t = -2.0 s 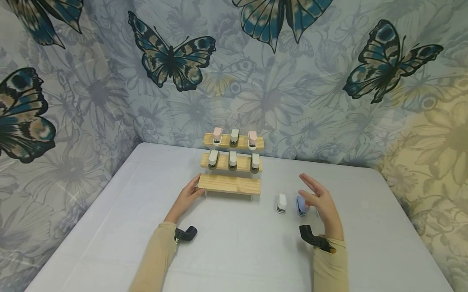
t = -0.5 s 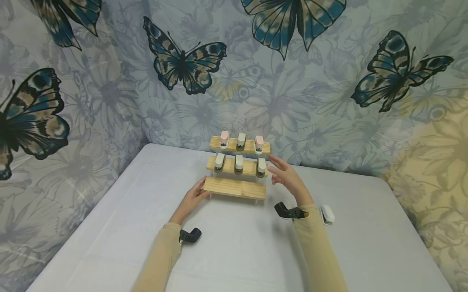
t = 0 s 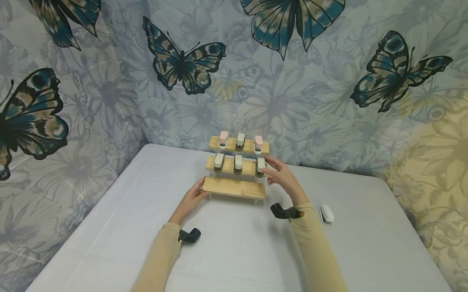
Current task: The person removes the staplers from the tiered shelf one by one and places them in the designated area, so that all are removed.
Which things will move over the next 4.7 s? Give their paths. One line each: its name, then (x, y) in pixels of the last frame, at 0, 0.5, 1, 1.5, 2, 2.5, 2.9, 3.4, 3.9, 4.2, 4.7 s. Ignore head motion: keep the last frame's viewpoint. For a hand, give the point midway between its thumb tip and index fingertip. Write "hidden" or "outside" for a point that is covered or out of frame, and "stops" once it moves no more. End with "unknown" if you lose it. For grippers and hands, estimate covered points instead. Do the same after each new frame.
cream and gray stapler: (261, 166) (260, 166) (260, 167) (261, 168) (261, 171) (266, 180) (273, 197) (276, 221) (282, 238) (282, 242) (284, 244)
right hand: (273, 164) (272, 164) (271, 166) (271, 166) (272, 169) (277, 179) (284, 195) (287, 219) (292, 236) (291, 239) (293, 242)

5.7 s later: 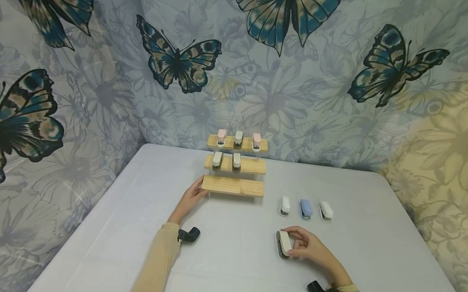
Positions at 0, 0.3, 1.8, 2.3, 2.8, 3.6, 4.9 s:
right hand: (294, 242) (294, 241) (294, 238) (291, 223) (280, 203) (257, 177) (244, 156)

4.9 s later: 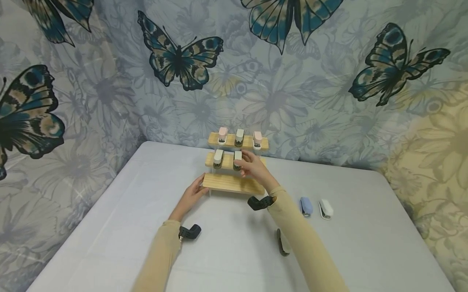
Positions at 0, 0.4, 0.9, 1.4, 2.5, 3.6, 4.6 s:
cream and gray stapler: (238, 159) (238, 160) (241, 164) (246, 170) (284, 211) (299, 237) (313, 240)
right hand: (245, 155) (246, 156) (247, 161) (255, 166) (293, 206) (306, 232) (320, 238)

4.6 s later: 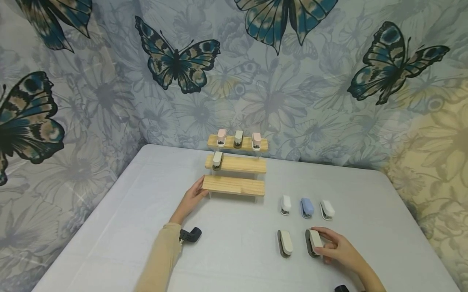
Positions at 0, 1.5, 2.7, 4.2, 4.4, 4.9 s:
right hand: (321, 240) (321, 239) (287, 187) (247, 171) (241, 171) (234, 166)

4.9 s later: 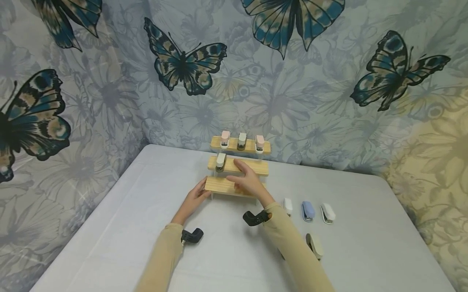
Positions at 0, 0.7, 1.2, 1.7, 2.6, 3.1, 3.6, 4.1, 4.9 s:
cream and gray stapler: (221, 161) (221, 161) (221, 161) (221, 161) (220, 161) (222, 163) (225, 166) (233, 173) (251, 179)
right hand: (237, 168) (234, 161) (233, 158) (231, 158) (228, 157) (229, 160) (232, 165) (240, 171) (261, 177)

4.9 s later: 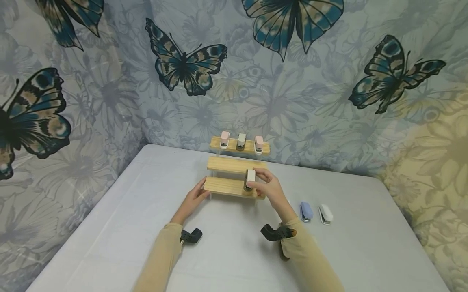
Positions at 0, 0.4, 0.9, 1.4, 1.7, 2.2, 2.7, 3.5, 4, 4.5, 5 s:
cream and gray stapler: (250, 179) (264, 181) (284, 189) (304, 201) (313, 210) (332, 222) (337, 239) (336, 250) stops
right hand: (260, 177) (275, 181) (296, 187) (316, 200) (324, 206) (343, 218) (346, 235) (345, 245) stops

